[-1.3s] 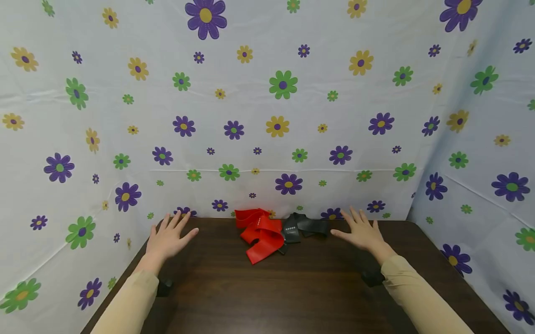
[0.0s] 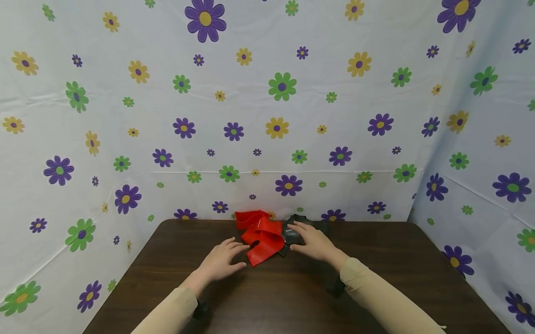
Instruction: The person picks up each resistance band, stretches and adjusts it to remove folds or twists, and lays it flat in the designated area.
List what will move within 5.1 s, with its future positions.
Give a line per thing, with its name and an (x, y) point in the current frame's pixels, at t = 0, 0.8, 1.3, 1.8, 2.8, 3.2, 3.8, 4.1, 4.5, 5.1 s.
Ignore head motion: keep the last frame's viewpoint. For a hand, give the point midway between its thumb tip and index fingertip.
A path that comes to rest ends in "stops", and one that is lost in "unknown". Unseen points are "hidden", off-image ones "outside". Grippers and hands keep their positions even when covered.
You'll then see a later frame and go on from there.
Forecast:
red resistance band: (267, 245) (267, 245) (268, 245) (267, 245) (267, 244) (264, 239) (261, 245) (262, 249) (265, 252) (269, 256)
right hand: (290, 239) (280, 237) (276, 235) (271, 232) (271, 227) (272, 221) (272, 230) (278, 239) (290, 246) (296, 253)

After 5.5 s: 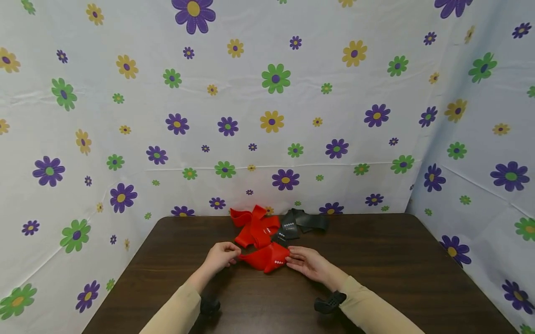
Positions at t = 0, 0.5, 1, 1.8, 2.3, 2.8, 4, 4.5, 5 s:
red resistance band: (266, 258) (266, 258) (270, 269) (267, 274) (271, 277) (270, 277) (264, 273) (265, 281) (264, 281)
left hand: (239, 255) (236, 255) (228, 253) (231, 247) (230, 256) (265, 280) (304, 318) outside outside
right hand: (289, 251) (288, 252) (287, 268) (288, 280) (292, 281) (286, 262) (258, 248) (245, 254) (243, 254)

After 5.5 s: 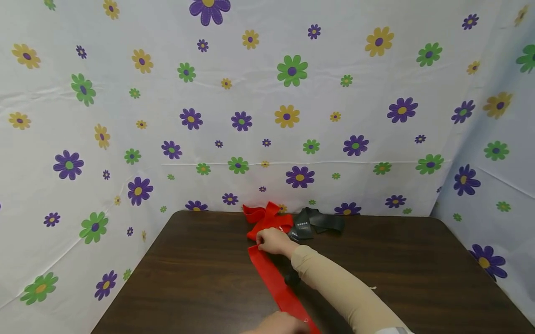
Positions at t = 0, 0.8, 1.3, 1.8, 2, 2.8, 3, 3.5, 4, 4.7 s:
red resistance band: (275, 282) (275, 274) (281, 270) (280, 267) (278, 265) (266, 260) (260, 260) (246, 268) (236, 269) (233, 268)
left hand: outside outside outside outside (264, 330) (242, 319) (237, 322) outside outside (203, 327)
right hand: (259, 249) (265, 232) (278, 222) (284, 217) (283, 215) (275, 211) (269, 211) (255, 214) (246, 217) (242, 220)

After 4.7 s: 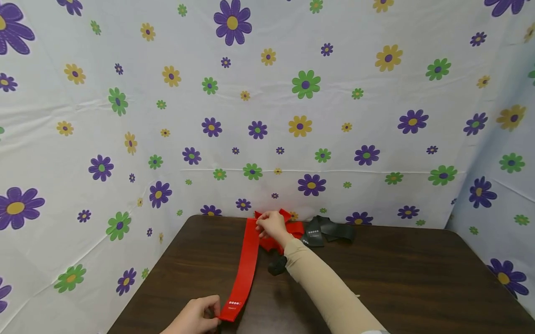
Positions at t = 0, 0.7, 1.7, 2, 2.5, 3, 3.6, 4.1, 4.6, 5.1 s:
red resistance band: (246, 269) (237, 266) (232, 271) (234, 273) (231, 282) (232, 286) (232, 287) (238, 262) stops
left hand: (217, 324) (212, 316) (206, 327) (207, 329) outside outside outside outside (239, 285) (278, 267)
right hand: (256, 223) (251, 222) (248, 228) (248, 231) (244, 239) (245, 243) (245, 243) (246, 240) (274, 230) (305, 226)

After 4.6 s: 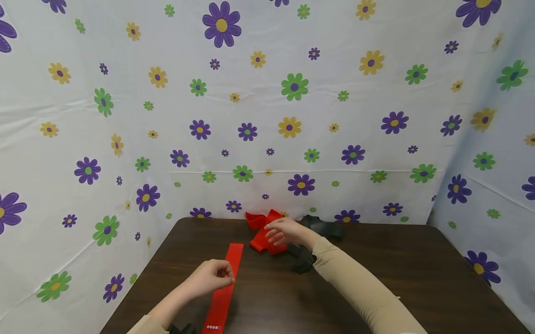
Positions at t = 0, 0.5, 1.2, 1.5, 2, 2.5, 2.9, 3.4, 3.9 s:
red resistance band: (265, 229) (265, 229) (265, 229) (265, 229) (265, 229) (270, 217) (272, 217) (277, 222) (292, 228)
left hand: (232, 285) (270, 265) (291, 253) (277, 249) (269, 251) (273, 252) (276, 254) (277, 253) (283, 262)
right hand: (265, 230) (295, 225) (313, 236) (303, 237) (284, 240) (271, 240) (276, 242) (287, 238) (296, 247)

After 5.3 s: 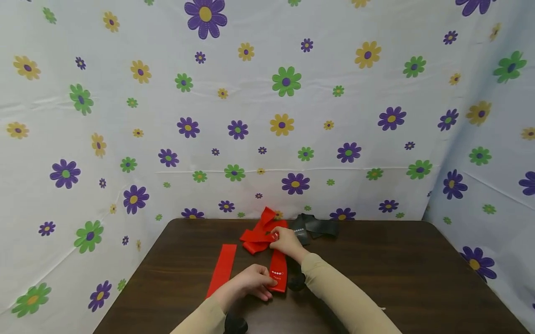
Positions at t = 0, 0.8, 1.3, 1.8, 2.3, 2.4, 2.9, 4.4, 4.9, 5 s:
red resistance band: (278, 253) (274, 257) (270, 256) (268, 250) (268, 248) (269, 249) (262, 261) (212, 295) (218, 286) (224, 283)
left hand: (273, 286) (265, 296) (260, 297) (257, 300) (257, 294) (258, 292) (246, 316) unknown
right hand: (271, 243) (275, 234) (277, 222) (276, 213) (278, 208) (279, 207) (272, 214) (248, 260) (249, 252) (251, 249)

